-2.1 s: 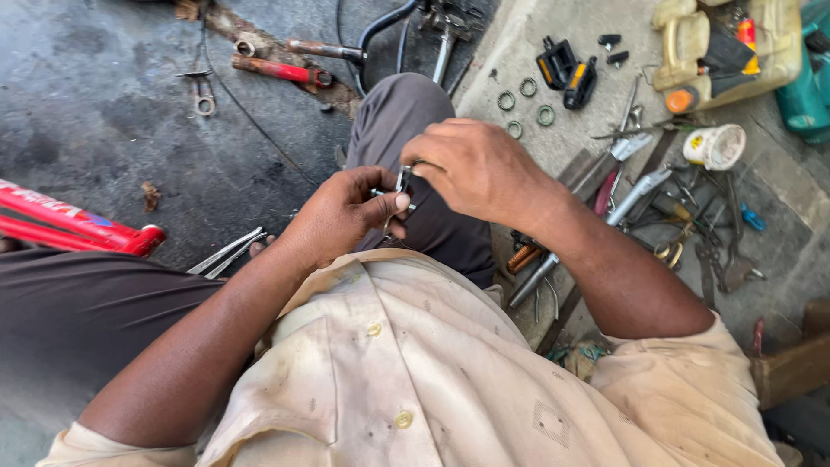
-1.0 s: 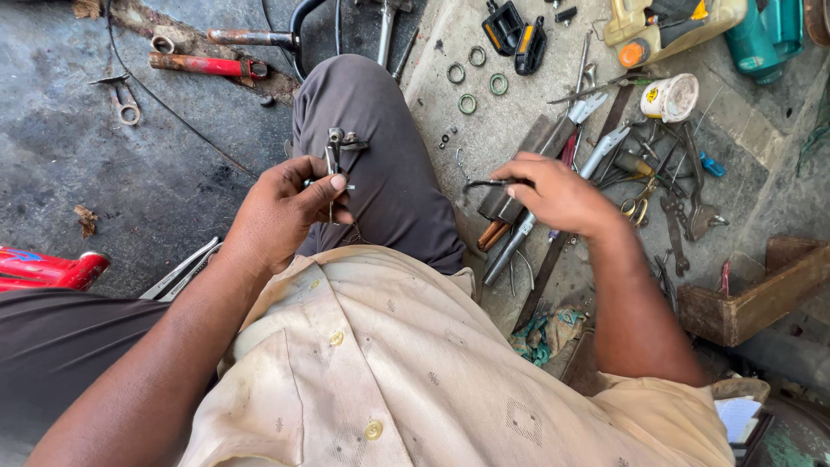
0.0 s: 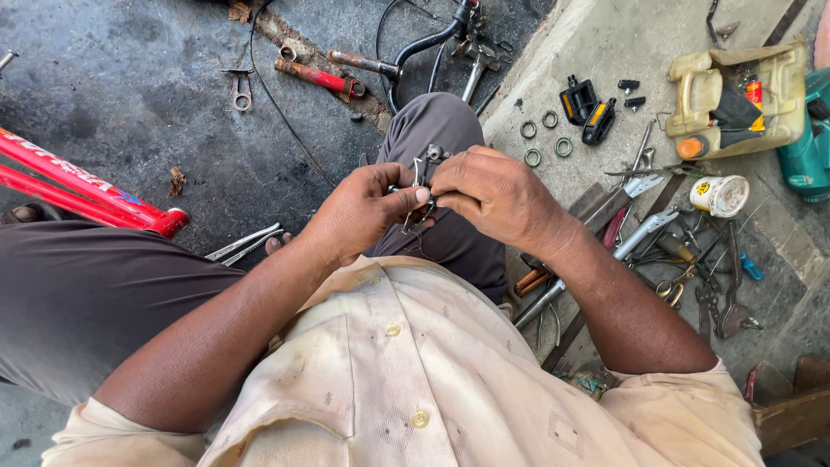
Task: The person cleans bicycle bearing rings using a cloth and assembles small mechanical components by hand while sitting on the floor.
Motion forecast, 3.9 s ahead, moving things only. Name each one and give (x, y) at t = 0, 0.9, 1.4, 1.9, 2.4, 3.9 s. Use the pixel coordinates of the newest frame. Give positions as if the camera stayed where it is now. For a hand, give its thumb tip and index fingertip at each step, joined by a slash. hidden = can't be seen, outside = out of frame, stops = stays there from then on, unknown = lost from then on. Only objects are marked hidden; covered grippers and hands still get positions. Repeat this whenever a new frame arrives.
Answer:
bicycle brake caliper with spring and bolt: (419, 184) (421, 181) (409, 177) (423, 191) (430, 195) (438, 205)
small dark washer: (517, 179) (517, 179) (517, 179) (508, 186) (480, 173) hidden
left hand: (425, 191)/(423, 201) (421, 194)/(432, 194) (416, 184)/(423, 194) (422, 194)/(430, 201) (432, 203)/(438, 206) (435, 221)/(440, 224)
right hand: (441, 204)/(438, 187) (437, 195)/(437, 185) (517, 181)/(515, 169) (510, 192)/(517, 186) (471, 187)/(468, 173) (506, 251)/(497, 236)

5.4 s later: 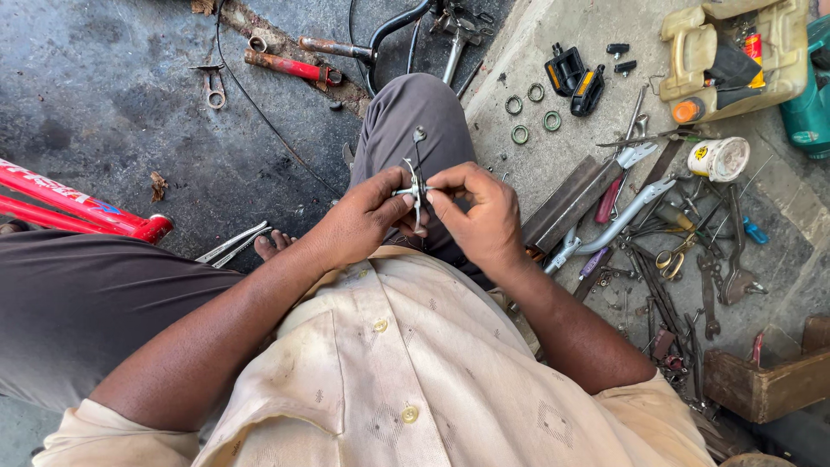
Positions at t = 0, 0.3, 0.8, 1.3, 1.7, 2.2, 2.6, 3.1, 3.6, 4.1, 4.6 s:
bicycle brake caliper with spring and bolt: (416, 189) (413, 181) (387, 159) (407, 181) (403, 183) (407, 191) (386, 153) (392, 159) (396, 172) (405, 180) (405, 176)
black brake arm with pad: hidden hidden (480, 232) (443, 225) (415, 211) (423, 185) (399, 177) (409, 180) (404, 192) (411, 197) (411, 194)
small metal nut: (490, 169) (490, 169) (490, 169) (490, 169) (490, 169) (490, 169) (490, 169) (501, 162) (411, 179) (414, 189) (414, 188)
left hand: (411, 195)/(421, 200) (414, 192)/(421, 202) (394, 164)/(396, 176) (412, 188)/(408, 203) (412, 186)/(408, 203) (419, 198)/(420, 209) (393, 158)/(399, 167) (403, 169)/(406, 176) (400, 172)/(405, 182) (410, 181)/(410, 194) (409, 188)/(410, 193)
right hand: (434, 193)/(436, 182) (422, 205)/(424, 194) (490, 247)/(474, 234) (465, 196)/(458, 193) (432, 191)/(428, 182) (425, 184)/(427, 161) (531, 165)/(530, 155) (496, 163)/(502, 156) (421, 184)/(418, 173) (439, 169)/(434, 155) (440, 181)/(431, 168)

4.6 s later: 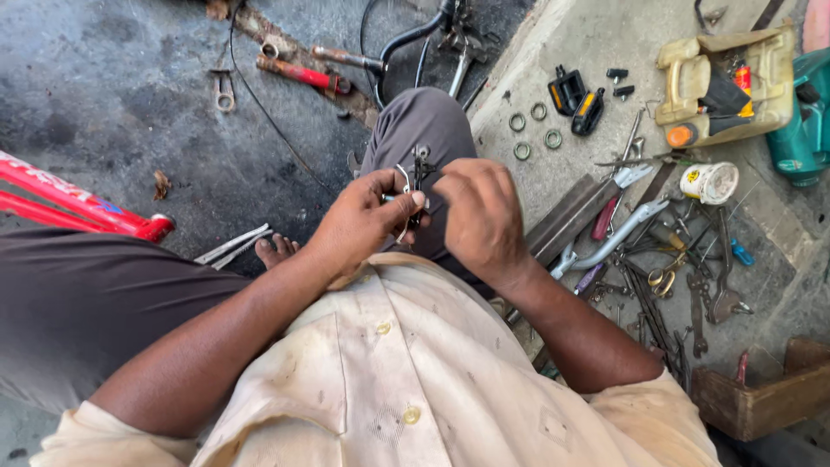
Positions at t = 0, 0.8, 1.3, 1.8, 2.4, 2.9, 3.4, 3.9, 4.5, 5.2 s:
bicycle brake caliper with spring and bolt: (414, 189) (412, 192) (414, 187) (400, 187) (392, 186) (375, 134) (360, 140) (340, 132) (327, 144) (330, 129)
black brake arm with pad: (419, 208) hidden hidden hidden hidden (392, 153) (372, 153) (350, 153) hidden hidden
small silver nut: hidden hidden hidden hidden hidden (528, 165) (481, 126) (358, 142) (348, 154) hidden
left hand: (418, 201)/(418, 206) (418, 196)/(415, 204) (417, 195)/(415, 207) (411, 198)/(408, 204) (396, 188)/(399, 191) (379, 149)/(381, 148) (367, 143)/(369, 143) (349, 140)/(348, 136) (337, 156)/(339, 146) (343, 146)/(341, 139)
right hand: (449, 196)/(440, 183) (432, 207)/(434, 200) (428, 198)/(434, 198) (423, 209)/(423, 199) (464, 183)/(459, 187) (522, 178)/(523, 167) (482, 133)/(486, 124) (368, 147)/(361, 126) (350, 133)/(364, 139) (351, 124)/(339, 87)

